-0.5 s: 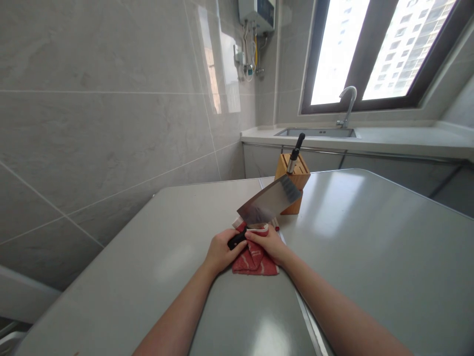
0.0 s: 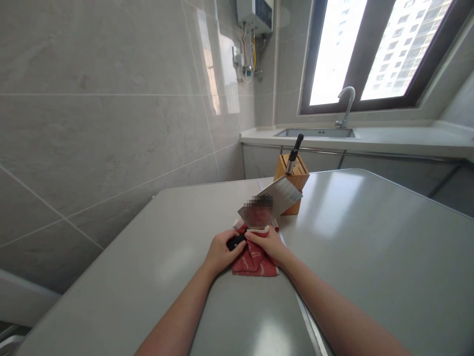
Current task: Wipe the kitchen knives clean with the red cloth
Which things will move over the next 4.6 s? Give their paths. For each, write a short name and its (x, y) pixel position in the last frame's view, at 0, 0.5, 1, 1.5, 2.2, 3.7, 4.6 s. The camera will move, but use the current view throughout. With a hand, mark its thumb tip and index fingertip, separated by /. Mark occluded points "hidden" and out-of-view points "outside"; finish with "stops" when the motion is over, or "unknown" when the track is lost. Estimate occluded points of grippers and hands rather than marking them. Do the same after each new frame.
steel cleaver with black handle: (265, 207) (268, 208) (262, 201) (247, 198) (255, 203) stops
left hand: (244, 242)/(242, 242) (244, 246)/(240, 244) (244, 240)/(239, 244) (239, 234)/(239, 236) (243, 239)/(244, 237) stops

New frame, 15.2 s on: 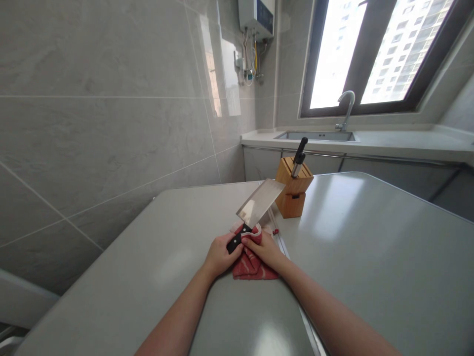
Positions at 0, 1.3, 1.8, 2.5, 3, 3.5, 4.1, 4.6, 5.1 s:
steel cleaver with black handle: (256, 209) (255, 202) (255, 200) (256, 200) (256, 201) (253, 202) (246, 200) (252, 201) (252, 200)
left hand: (242, 245)/(241, 245) (236, 235)/(236, 241) (238, 236)/(241, 239) (244, 240)/(245, 236) (232, 229)/(244, 252) (231, 230)/(242, 255) (231, 232)/(248, 247) (232, 235)/(244, 257) (231, 234)/(243, 255)
right hand: (244, 238)/(242, 236) (244, 236)/(241, 233) (245, 236)/(242, 233) (248, 231)/(246, 231) (247, 233)/(246, 236) (245, 236)/(242, 236) (242, 244)/(237, 241) (243, 241)/(239, 237) (248, 230)/(245, 227)

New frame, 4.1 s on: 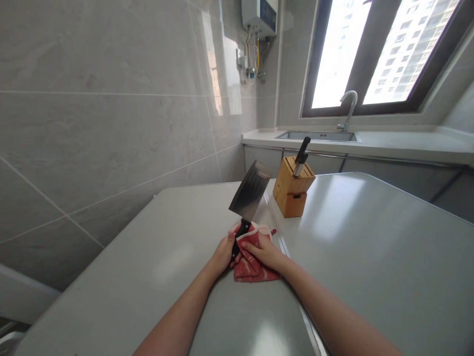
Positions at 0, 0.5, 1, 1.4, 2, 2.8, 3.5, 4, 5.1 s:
left hand: (232, 230)/(249, 246) (233, 233)/(245, 255) (233, 232)/(244, 253) (231, 232)/(245, 251) (229, 232)/(244, 251) (229, 233)/(244, 250) (230, 233)/(244, 251) (230, 232)/(244, 251) (229, 233)/(248, 246)
right hand: (243, 242)/(238, 240) (244, 240)/(241, 236) (250, 228)/(246, 226) (250, 229)/(246, 227) (249, 229)/(246, 229) (249, 229)/(244, 229) (249, 229)/(244, 228) (249, 230)/(244, 227) (244, 240)/(240, 236)

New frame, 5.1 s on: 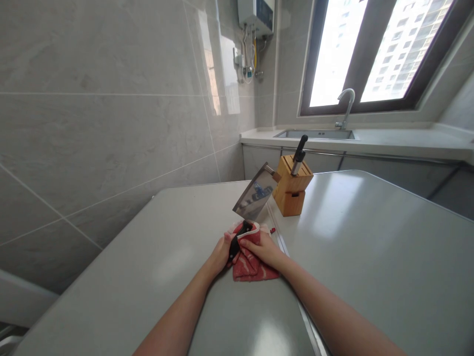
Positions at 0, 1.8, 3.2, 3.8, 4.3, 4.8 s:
left hand: (227, 233)/(247, 246) (241, 246)/(241, 249) (245, 246)/(242, 249) stops
right hand: (242, 239)/(238, 236) (246, 232)/(242, 234) (249, 229)/(247, 232) (248, 229)/(245, 233) (249, 230)/(247, 235) (249, 231)/(248, 236)

